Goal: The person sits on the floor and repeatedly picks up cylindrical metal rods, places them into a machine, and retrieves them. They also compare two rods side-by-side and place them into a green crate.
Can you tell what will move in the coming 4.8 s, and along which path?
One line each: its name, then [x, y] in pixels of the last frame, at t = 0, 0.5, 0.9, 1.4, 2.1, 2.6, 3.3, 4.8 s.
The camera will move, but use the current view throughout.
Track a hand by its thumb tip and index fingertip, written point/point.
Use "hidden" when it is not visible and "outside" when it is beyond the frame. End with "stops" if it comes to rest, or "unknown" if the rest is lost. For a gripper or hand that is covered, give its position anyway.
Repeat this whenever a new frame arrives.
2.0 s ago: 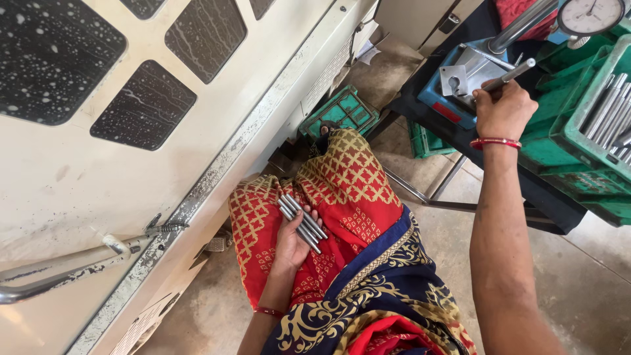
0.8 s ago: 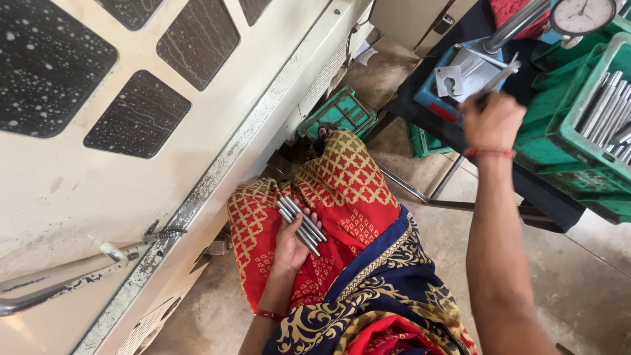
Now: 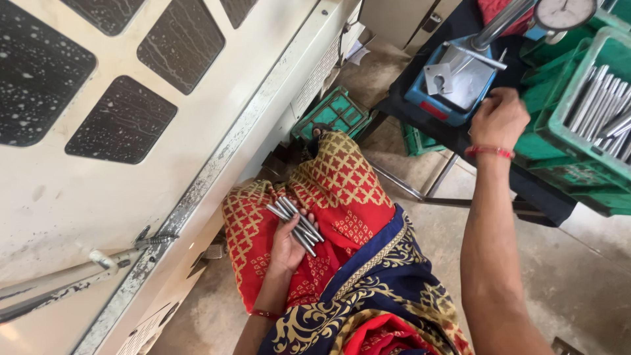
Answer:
steel rod: [501, 59] [501, 59] [506, 70] [483, 105] [448, 161] [510, 84] [496, 72] [531, 111]
right hand: [494, 101]/[494, 93] [499, 93]/[514, 77] [499, 97]/[514, 93] [513, 111]/[529, 108] [449, 151]/[440, 156] [485, 89]/[493, 82] [474, 90]/[484, 82] [512, 108]/[497, 115]

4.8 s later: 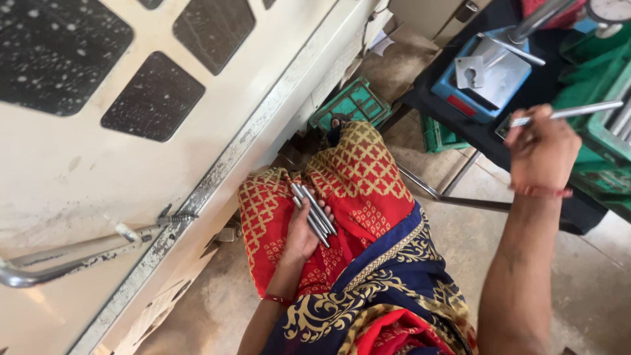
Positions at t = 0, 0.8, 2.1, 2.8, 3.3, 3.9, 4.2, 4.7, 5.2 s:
bundle of steel rods: [314, 212] [295, 217] [320, 227] [321, 209] [435, 208] outside outside outside outside
steel rod: [566, 112] [307, 201] hidden hidden hidden hidden hidden hidden hidden
left hand: [303, 200]/[313, 192] [276, 208]/[298, 185] [353, 232]/[326, 212] [333, 202]/[327, 198] [428, 221]/[421, 190] [321, 227]/[321, 223] [326, 223]/[327, 217] [324, 238]/[326, 225] [315, 247]/[317, 232]
right hand: [539, 111]/[523, 118] [319, 231]/[320, 207] [345, 201]/[314, 206] [339, 252]/[338, 204] [422, 242]/[417, 214] outside [619, 66]/outside outside outside

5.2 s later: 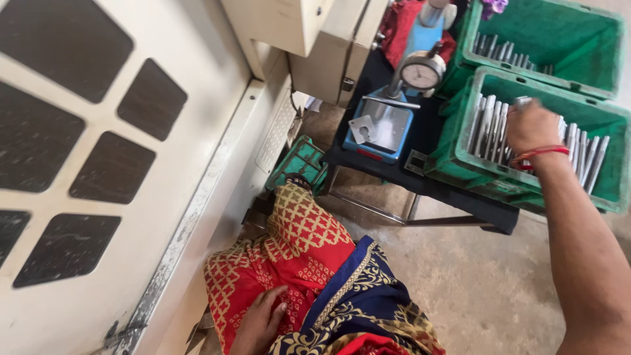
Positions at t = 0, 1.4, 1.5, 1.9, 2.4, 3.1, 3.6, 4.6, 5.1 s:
steel rod: hidden [238, 313] [242, 329] [84, 351] [178, 216] [173, 313] outside outside hidden
steel rod: hidden [234, 320] outside outside outside outside outside outside outside
cream sliding machine door with speckled windows: [99, 168] [99, 168] [99, 168] [84, 174] [184, 112] [263, 59] hidden hidden hidden
left hand: [283, 303]/[283, 286] [241, 326]/[240, 305] outside/[211, 334] outside outside outside outside outside outside
right hand: [515, 104]/[530, 109] [260, 329]/[253, 319] [243, 334]/[237, 330] outside [151, 209]/[185, 222] [244, 125]/[236, 108] outside outside outside

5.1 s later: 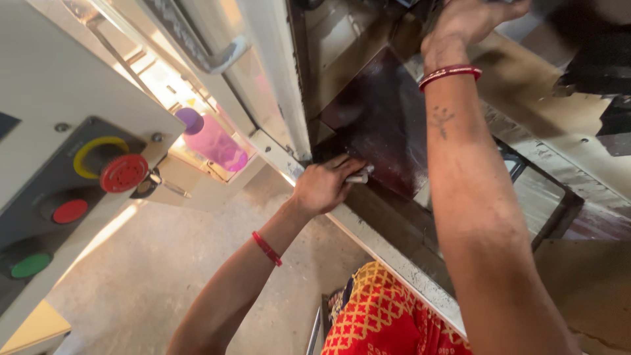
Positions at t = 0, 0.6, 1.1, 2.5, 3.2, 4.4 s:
steel rod: [356, 179] [351, 162] [354, 168] [400, 267] outside hidden
machined steel rod: [365, 171] [360, 150] [364, 155] [391, 256] outside outside
left hand: [349, 185]/[363, 161] [347, 167]/[360, 140] [350, 174]/[361, 145] [407, 255]/[401, 237] outside outside

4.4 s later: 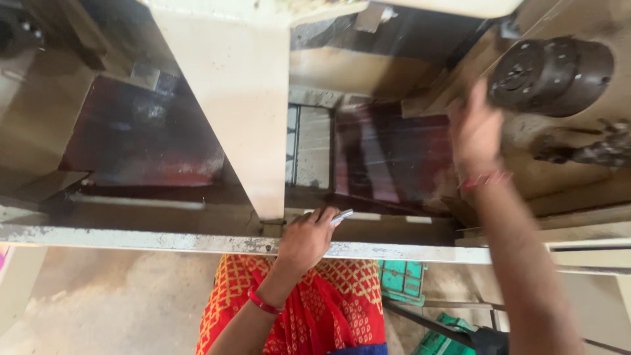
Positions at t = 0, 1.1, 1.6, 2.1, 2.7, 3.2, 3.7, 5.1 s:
machined steel rod: [337, 219] [336, 198] [337, 194] [346, 207] [350, 206] [346, 204] [347, 209] outside
machined steel rod: [317, 214] hidden [316, 187] [325, 198] hidden hidden [325, 205] hidden
cream sliding machine door with speckled windows: [577, 242] [577, 242] [577, 242] [577, 242] [577, 242] [577, 242] [577, 242] [408, 164]
left hand: [333, 223]/[333, 213] [332, 206]/[329, 197] [332, 201]/[330, 190] [341, 214]/[338, 203] [345, 212]/[341, 202] [342, 211]/[338, 203] [341, 214]/[339, 205] outside

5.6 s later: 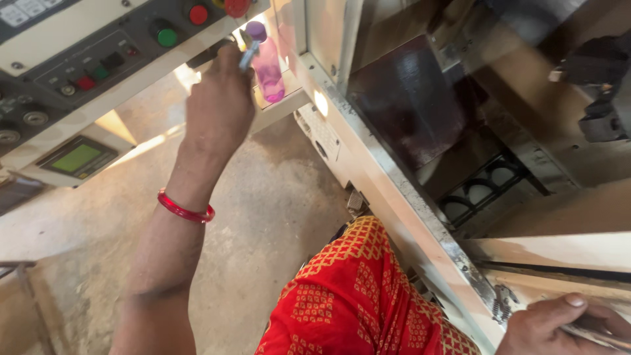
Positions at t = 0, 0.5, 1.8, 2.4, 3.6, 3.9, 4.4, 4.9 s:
machined steel rod: [248, 55] hidden [597, 279] [397, 262] [457, 279] [458, 280] [458, 283] [432, 281]
machined steel rod: hidden hidden outside [399, 274] [451, 313] [446, 311] [454, 300] [457, 276]
cream sliding machine door with speckled windows: [572, 311] [587, 345] outside [617, 294] stops
cream sliding machine door with dark windows: [330, 35] [312, 19] [544, 150] [450, 122] stops
left hand: [251, 70]/[238, 51] outside [628, 302]/[615, 278] [409, 233]/[419, 241] [454, 269]/[475, 284] [453, 274]/[473, 290] [454, 283]/[478, 290] [438, 272]/[461, 274]
right hand: [567, 300]/[571, 308] [540, 290]/[589, 299] [537, 261]/[560, 265] [412, 275]/[406, 260] [456, 349]/[458, 327] [450, 348]/[450, 323] [459, 340]/[447, 308] [426, 319]/[448, 305]

